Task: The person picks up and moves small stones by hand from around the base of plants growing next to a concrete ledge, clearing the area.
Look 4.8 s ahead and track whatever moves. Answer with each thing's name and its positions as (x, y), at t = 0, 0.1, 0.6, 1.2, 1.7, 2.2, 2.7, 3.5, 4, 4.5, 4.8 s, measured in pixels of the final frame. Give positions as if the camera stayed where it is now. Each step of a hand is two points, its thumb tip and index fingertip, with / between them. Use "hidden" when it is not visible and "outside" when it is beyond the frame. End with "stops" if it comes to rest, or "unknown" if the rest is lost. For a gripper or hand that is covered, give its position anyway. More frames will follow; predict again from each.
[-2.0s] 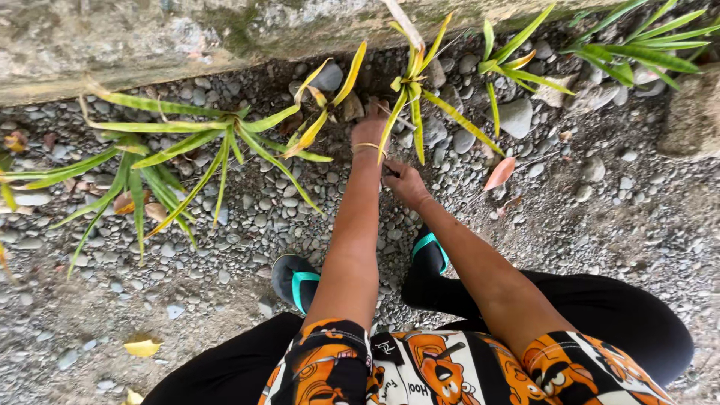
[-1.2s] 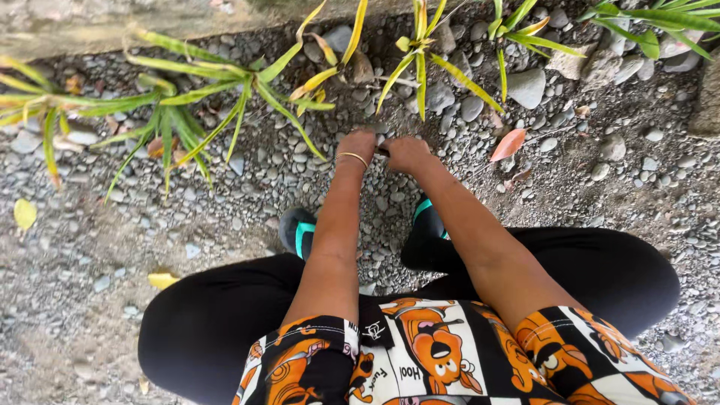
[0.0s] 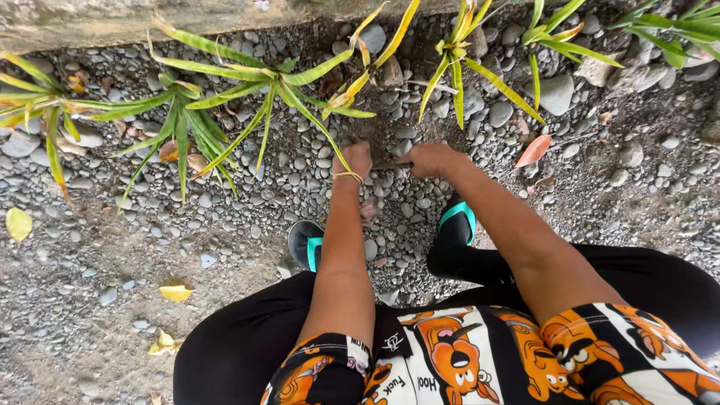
dark-handled knife: (390, 166) (406, 150) (400, 111) (419, 121) (400, 123) (430, 142) (434, 145) (407, 125) (382, 129) (373, 104) (384, 102)
flat gray stone: (402, 147) (402, 147) (406, 133) (403, 131) (368, 102) (361, 103) stops
left hand: (365, 149)/(364, 149) (370, 149)/(370, 143) (417, 153)/(415, 146) (407, 140)/(400, 127) (366, 105)/(357, 104) (400, 132)/(404, 119) (404, 141)/(402, 132) (367, 107)/(367, 93) (336, 59)/(339, 39) (344, 70)/(351, 76) (350, 85)/(342, 85)
right hand: (421, 174)/(398, 165) (420, 167)/(399, 149) (415, 136)/(411, 115) (427, 145)/(428, 122) (410, 142)/(408, 124) (429, 155)/(430, 133) (429, 156)/(435, 134) (413, 145)/(415, 123) (393, 151)/(390, 129) (377, 122)/(374, 98) (378, 110)/(381, 98)

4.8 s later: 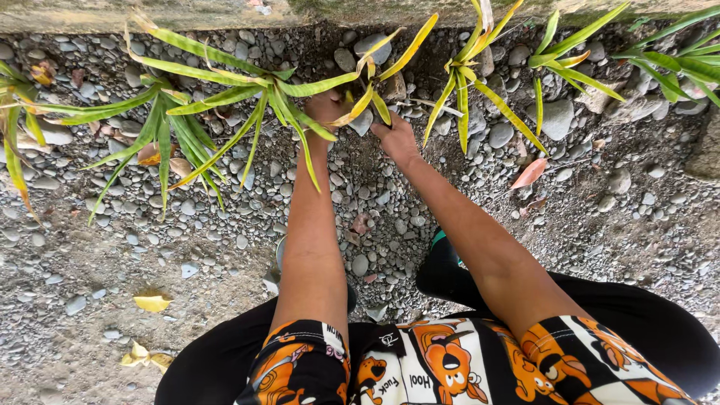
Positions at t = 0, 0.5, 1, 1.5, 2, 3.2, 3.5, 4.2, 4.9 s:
dark-handled knife: (380, 120) (383, 119) (378, 118) (381, 121) (386, 127) (391, 118) (393, 129) (385, 123) (385, 132)
left hand: (344, 98)/(336, 97) (339, 117)/(338, 111) (310, 119)/(307, 122) (330, 130)/(320, 121) (343, 87)/(336, 83) (371, 177)/(367, 165) (400, 162)/(401, 154) (381, 193)/(385, 187) (355, 119)/(340, 94)
right hand: (374, 128)/(377, 115) (373, 125)/(379, 113) (370, 125)/(377, 112) (371, 128)/(378, 113) (378, 138)/(381, 123) (380, 127)/(388, 110) (382, 135)/(390, 119) (378, 131)/(385, 116) (390, 157)/(395, 136)

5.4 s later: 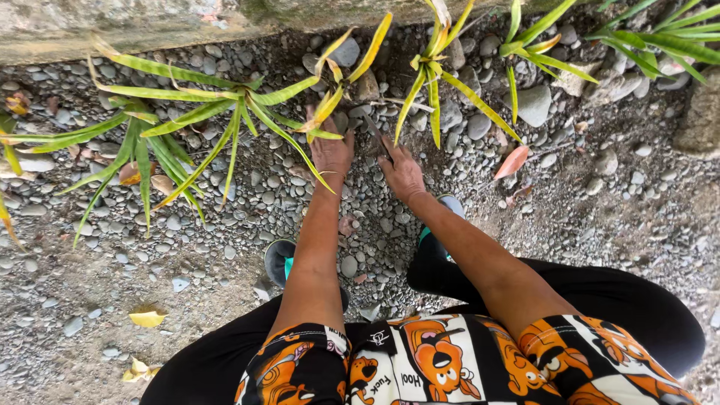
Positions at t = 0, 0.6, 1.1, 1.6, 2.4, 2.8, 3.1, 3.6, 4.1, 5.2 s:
dark-handled knife: (377, 137) (392, 153) (394, 151) (444, 125) (434, 100) (444, 142) (438, 143) (447, 137) (404, 127) (386, 142)
left hand: (349, 133)/(320, 106) (334, 126)/(329, 122) (366, 141)/(365, 136) (396, 140)/(395, 138) (403, 134)/(397, 123) (400, 127)/(399, 116) (397, 124)/(394, 120) (391, 126)/(378, 113) (369, 136)/(362, 113) (352, 126)/(349, 126)
right hand: (381, 159)/(386, 135) (390, 164)/(395, 145) (393, 162)/(389, 142) (452, 138)/(446, 123) (450, 130)/(446, 120) (460, 153)/(448, 143) (457, 156)/(447, 149) (461, 156)/(454, 148) (406, 143)/(407, 130) (392, 140)/(392, 136)

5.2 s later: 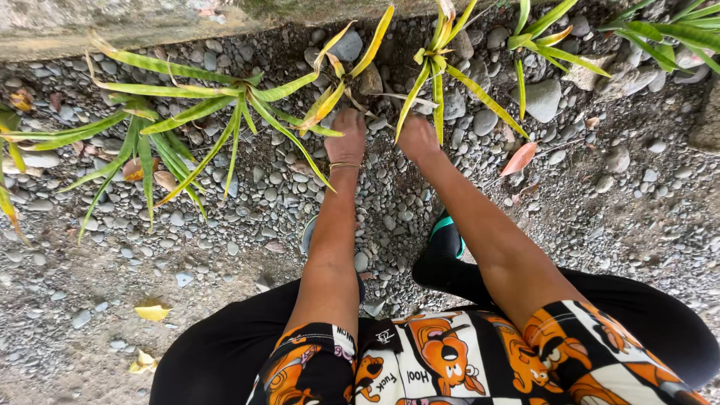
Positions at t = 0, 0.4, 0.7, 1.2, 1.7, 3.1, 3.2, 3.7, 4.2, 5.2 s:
dark-handled knife: (395, 136) (389, 141) (378, 144) (379, 144) (401, 144) (330, 149) (321, 149) (324, 166) (309, 175) hidden
left hand: (360, 119)/(357, 119) (347, 102)/(338, 99) (358, 99)/(344, 93) (361, 132)/(354, 129) (368, 123)/(362, 120) (326, 142)/(315, 133) (302, 135)/(306, 119) (304, 163)/(288, 162) (303, 155)/(294, 142) (306, 140)/(291, 125)
right hand: (401, 134)/(401, 129) (399, 144)/(406, 124) (380, 161)/(384, 140) (383, 145)/(390, 134) (403, 152)/(405, 134) (340, 166)/(332, 153) (326, 159)/(322, 150) (342, 178)/(338, 170) (312, 180)/(312, 175) (300, 167)/(311, 163)

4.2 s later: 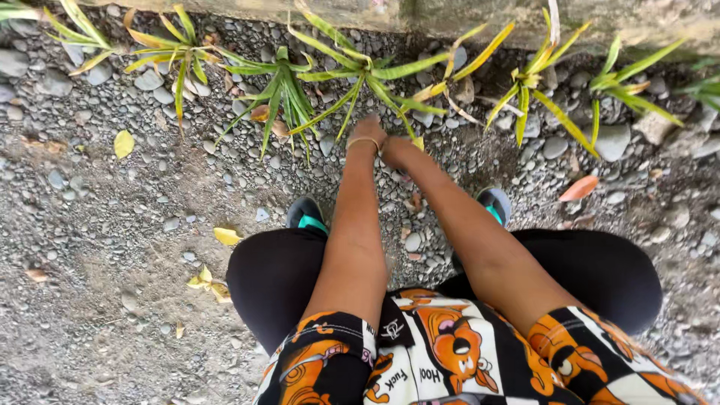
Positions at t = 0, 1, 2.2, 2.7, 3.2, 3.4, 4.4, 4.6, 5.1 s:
dark-handled knife: (381, 152) hidden (389, 120) (393, 117) (399, 122) (397, 113) (395, 126) (392, 123) (381, 113)
left hand: (379, 134)/(373, 122) (388, 120)/(377, 106) (387, 107)/(372, 94) (388, 104)/(370, 83) (395, 109)/(376, 89) (393, 102)/(377, 88) (393, 118)/(377, 102) (388, 112)/(378, 100) (379, 115)/(376, 109)
right hand: (384, 156)/(383, 153) (379, 141)/(386, 142) (383, 122)/(381, 123) (389, 129)/(390, 125) (396, 126)/(395, 121) (392, 118)/(393, 119) (391, 131)/(391, 131) (387, 127)/(387, 127) (379, 121)/(387, 117)

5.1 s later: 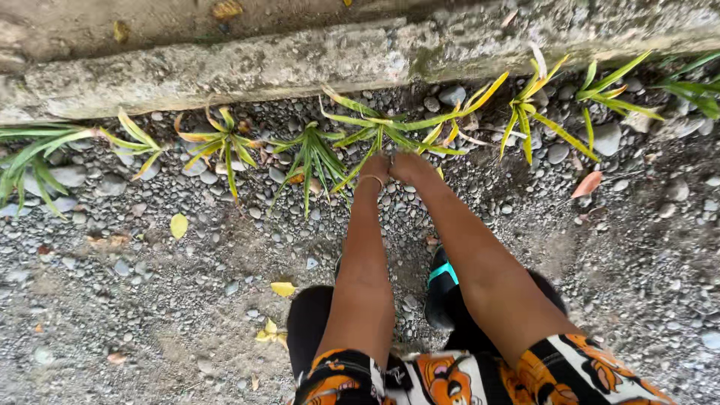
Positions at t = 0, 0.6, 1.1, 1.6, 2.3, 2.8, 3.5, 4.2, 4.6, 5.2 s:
dark-handled knife: (391, 161) hidden hidden (395, 164) (403, 150) (398, 162) (395, 156) (394, 161) (395, 148) (398, 146)
left hand: (390, 162)/(386, 156) (385, 154)/(379, 153) (380, 158)/(373, 148) (379, 163)/(368, 149) (386, 166)/(361, 150) (390, 148)/(357, 128) (397, 147)/(351, 131) (394, 148)/(358, 132) (397, 153)/(373, 139) (393, 156)/(367, 134)
right hand: (391, 168)/(397, 163) (396, 167)/(397, 164) (408, 171)/(411, 168) (402, 176)/(405, 172) (408, 165)/(410, 154) (401, 174)/(400, 160) (393, 161)/(394, 157) (392, 169)/(396, 157) (395, 159)/(395, 156) (398, 163)/(400, 158)

